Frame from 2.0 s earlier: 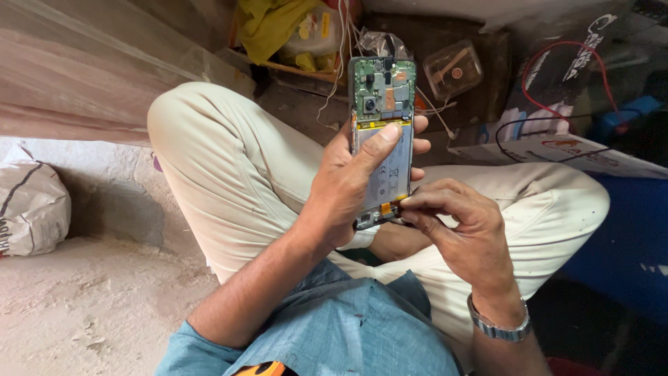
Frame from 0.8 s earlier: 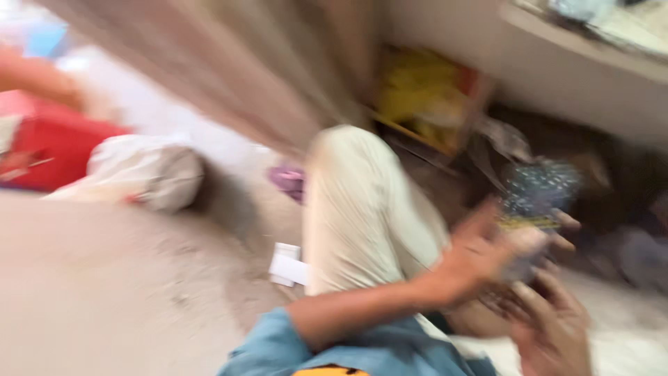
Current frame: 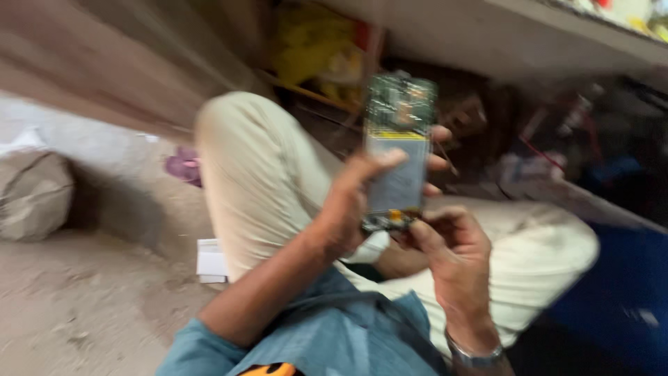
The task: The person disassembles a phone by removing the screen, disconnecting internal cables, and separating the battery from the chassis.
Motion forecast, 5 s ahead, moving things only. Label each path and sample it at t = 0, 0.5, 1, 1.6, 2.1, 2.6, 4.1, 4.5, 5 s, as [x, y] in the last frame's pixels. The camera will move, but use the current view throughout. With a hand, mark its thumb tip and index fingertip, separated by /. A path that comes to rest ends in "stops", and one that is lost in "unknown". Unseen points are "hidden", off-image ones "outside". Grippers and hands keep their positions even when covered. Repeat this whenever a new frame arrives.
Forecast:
opened smartphone with exposed battery and circuit board: [398, 153] [348, 141] [354, 142] [365, 143] [372, 153] [377, 161] [348, 152] [337, 146] [337, 142]
left hand: [393, 158]/[426, 134] [348, 141]/[367, 107] [353, 146]/[376, 111] [362, 159]/[380, 111] [371, 180]/[381, 111] [373, 191]/[393, 133] [339, 159]/[372, 115] [280, 120]/[377, 116] [279, 129]/[367, 112]
right hand: [421, 228]/[429, 218] [399, 212]/[408, 199] [387, 214]/[385, 199] [384, 216]/[384, 205] [378, 214]/[397, 192] [382, 211]/[378, 197] [376, 215]/[371, 196] [374, 222]/[377, 190] [376, 221]/[389, 189]

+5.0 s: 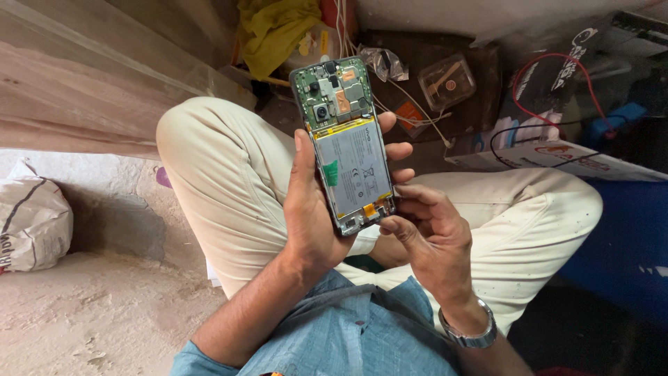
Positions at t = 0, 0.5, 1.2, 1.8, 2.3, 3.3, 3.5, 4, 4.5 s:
opened smartphone with exposed battery and circuit board: [345, 146] [348, 150] [349, 159] [346, 163] [341, 151] [344, 152] [343, 154] [349, 155] [361, 158]
left hand: [288, 135]/[374, 114] [292, 147]/[389, 123] [298, 170]/[389, 135] [296, 179]/[385, 138] [290, 131]/[369, 117] [291, 138]/[368, 114] [294, 146]/[363, 115] [299, 146]/[374, 121] [312, 162]/[386, 130]
right hand: [387, 223]/[399, 190] [396, 213]/[388, 195] [392, 213]/[388, 204] [389, 209]/[388, 204] [382, 230]/[394, 203] [389, 227]/[389, 203] [391, 227]/[389, 202] [394, 225]/[391, 208] [386, 226]/[387, 213]

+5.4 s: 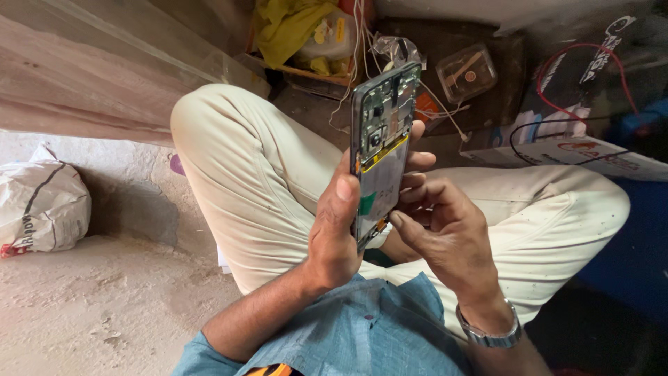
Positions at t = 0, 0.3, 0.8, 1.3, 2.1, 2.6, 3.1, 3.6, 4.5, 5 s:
opened smartphone with exposed battery and circuit board: [383, 160] [388, 170] [370, 162] [351, 147] [430, 208] [430, 248] [424, 253] [421, 257] stops
left hand: [340, 181]/[393, 132] [344, 200]/[401, 144] [324, 180]/[391, 129] [347, 165]/[362, 107] [398, 239]/[405, 216] [414, 207]/[413, 193] [408, 213]/[413, 202] [401, 216]/[398, 204] stops
right hand: [394, 218]/[402, 198] [398, 220]/[388, 204] [397, 216]/[388, 199] [419, 199]/[407, 195] [474, 197]/[465, 173] [446, 217]/[435, 198] [438, 227]/[429, 204] [435, 233]/[425, 211] [429, 239]/[420, 215] [429, 238]/[418, 215]

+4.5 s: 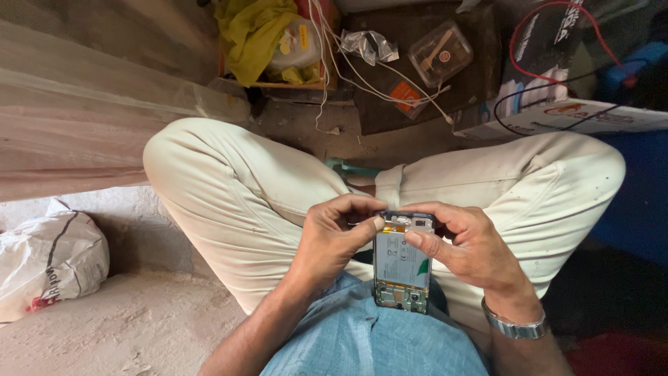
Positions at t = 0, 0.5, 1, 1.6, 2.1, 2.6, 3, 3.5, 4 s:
opened smartphone with exposed battery and circuit board: [403, 262] [402, 260] [418, 231] [355, 161] [340, 157] [350, 153] [354, 154] [358, 154] [361, 158]
left hand: [380, 221]/[384, 207] [379, 220]/[381, 208] [354, 206]/[363, 170] [338, 169]/[355, 107] [275, 122]/[369, 111] [288, 128]/[367, 102] [296, 128]/[370, 100] [302, 131]/[370, 98] [305, 144]/[351, 94]
right hand: [410, 240]/[399, 215] [409, 238]/[398, 215] [449, 198]/[441, 179] [403, 208]/[400, 178] [398, 226]/[398, 200] [397, 227]/[391, 208] [395, 224]/[391, 209] stops

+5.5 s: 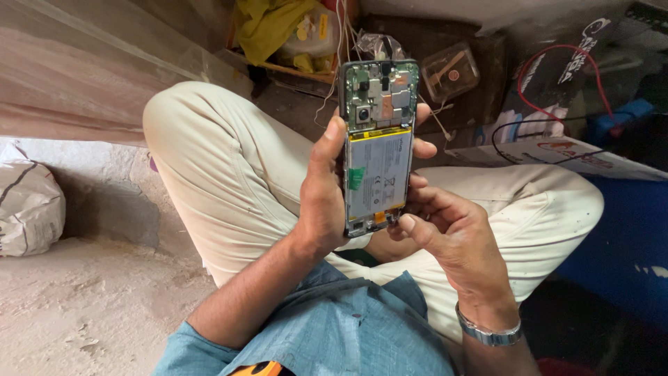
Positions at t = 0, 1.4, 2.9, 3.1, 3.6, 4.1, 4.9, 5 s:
opened smartphone with exposed battery and circuit board: [377, 149] [377, 152] [373, 150] [376, 153] [427, 180] [513, 245] [497, 248] [497, 248]
left hand: [327, 118]/[397, 94] [356, 155]/[377, 88] [353, 179]/[353, 84] [353, 190]/[352, 85] [416, 220]/[399, 82] [485, 253]/[514, 178] [460, 250]/[508, 211] [458, 251]/[505, 211]
right hand: [402, 219]/[396, 196] [400, 254]/[406, 169] [425, 236]/[435, 162] [427, 237]/[438, 164] [466, 268]/[491, 191] [512, 302]/[562, 266] [498, 299]/[544, 261] [500, 299]/[545, 260]

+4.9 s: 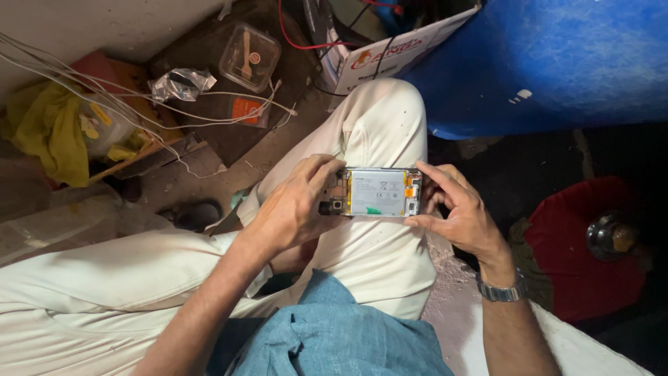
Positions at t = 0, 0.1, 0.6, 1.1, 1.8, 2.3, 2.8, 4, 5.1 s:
opened smartphone with exposed battery and circuit board: [368, 192] [368, 192] [369, 193] [368, 191] [368, 192] [369, 191] [370, 191] [372, 192] [338, 183]
left hand: [339, 223]/[342, 162] [338, 224]/[341, 163] [338, 226]/[340, 165] [341, 225]/[339, 165] [342, 225]/[340, 165] [343, 226]/[341, 165] [344, 225]/[342, 166] [346, 221]/[346, 162] [275, 188]/[276, 170]
right hand: [410, 226]/[416, 166] [410, 226]/[415, 166] [428, 175]/[421, 165] [419, 176]/[417, 161] [418, 176]/[417, 163] [417, 173]/[416, 162] [416, 171]/[418, 163] [417, 187]/[412, 176] [400, 186]/[395, 169]

